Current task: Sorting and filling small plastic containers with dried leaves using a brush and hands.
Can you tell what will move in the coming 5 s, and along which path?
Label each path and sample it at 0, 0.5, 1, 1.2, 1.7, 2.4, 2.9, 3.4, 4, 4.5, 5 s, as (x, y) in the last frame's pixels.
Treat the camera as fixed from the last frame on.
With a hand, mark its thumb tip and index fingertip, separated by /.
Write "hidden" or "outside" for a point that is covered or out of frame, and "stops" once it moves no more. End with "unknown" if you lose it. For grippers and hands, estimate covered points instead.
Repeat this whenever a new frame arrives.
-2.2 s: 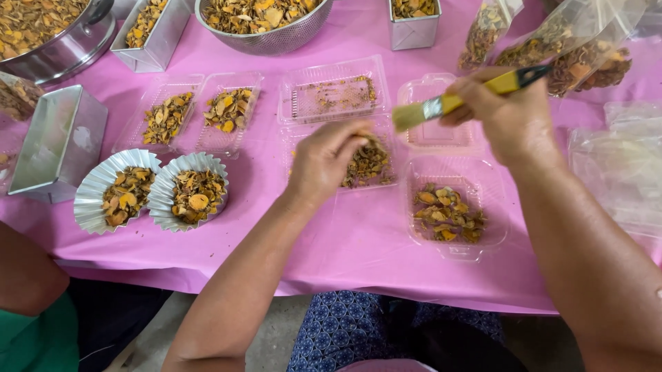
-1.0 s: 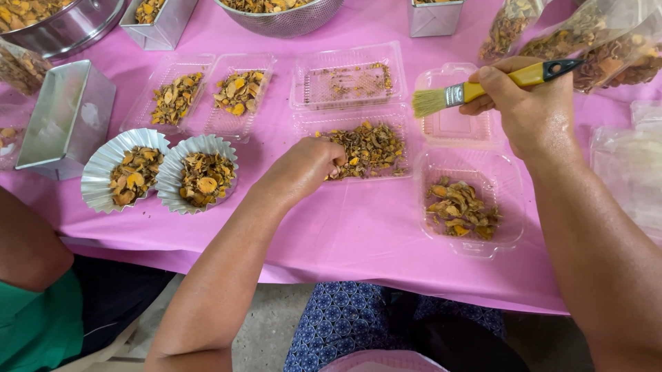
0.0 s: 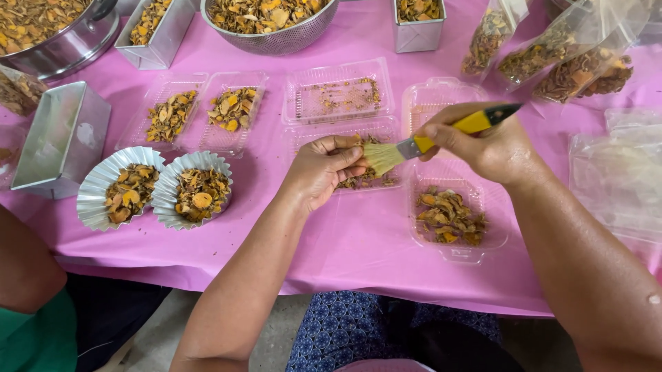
yellow-handled paintbrush: (439, 137) (497, 86) (489, 90) (485, 91) (477, 97) (458, 109) (439, 117) (432, 144) (434, 120) (440, 127) (428, 130)
small dried yellow slice: (365, 155) (392, 163) hidden hidden hidden hidden hidden hidden hidden hidden hidden
small dried orange slice: hidden hidden hidden hidden hidden (338, 148) (349, 144) (348, 137) (357, 139) (341, 132) (347, 140)
left hand: (358, 151)/(358, 144) (394, 164)/(395, 159) (379, 167)/(404, 158) (328, 169)/(334, 165) (303, 166)/(324, 168) (333, 153)/(343, 132) (352, 149)/(348, 120) (347, 145)/(343, 121) (352, 143)/(341, 98) (338, 138)/(330, 118) (345, 142)/(337, 122)
right hand: (424, 129)/(420, 134) (489, 69)/(487, 81) (479, 75)/(478, 86) (475, 77)/(471, 87) (466, 82)/(461, 91) (446, 97)/(441, 103) (424, 110)/(416, 107) (414, 144)/(410, 143) (417, 117)/(410, 113) (427, 117)/(421, 119) (416, 128)/(410, 125)

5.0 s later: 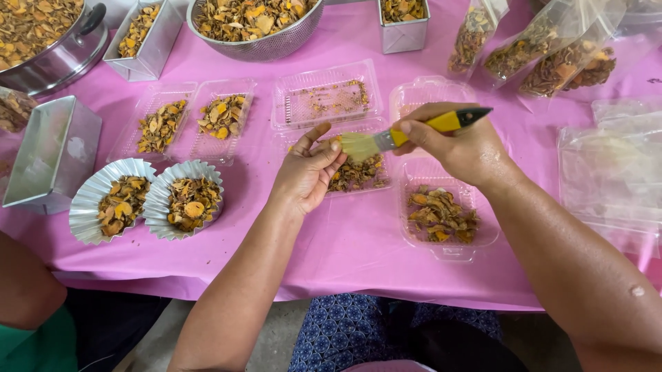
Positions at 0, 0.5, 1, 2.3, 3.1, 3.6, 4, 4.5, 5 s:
yellow-handled paintbrush: (414, 131) (445, 103) (457, 98) (456, 98) (402, 153) (416, 138) (410, 131) (417, 125) (462, 90)
small dried orange slice: (337, 144) (361, 154) hidden hidden hidden hidden hidden hidden hidden
thin dried brown piece: hidden hidden hidden hidden hidden (342, 152) (341, 146) (339, 147) (441, 197)
left hand: (336, 146)/(327, 126) (360, 161)/(359, 126) (428, 215)/(467, 210) (319, 168)/(335, 157) (341, 159)/(344, 154) (340, 156)/(340, 151) (341, 152)/(341, 148) (338, 155)/(338, 151) (436, 200)/(436, 196)
right hand: (401, 129)/(396, 126) (430, 91)/(426, 97) (444, 84)/(443, 89) (442, 84)/(439, 95) (390, 159)/(377, 155) (402, 133)/(396, 134) (394, 128)/(389, 126) (400, 122)/(393, 118) (448, 76)/(445, 83)

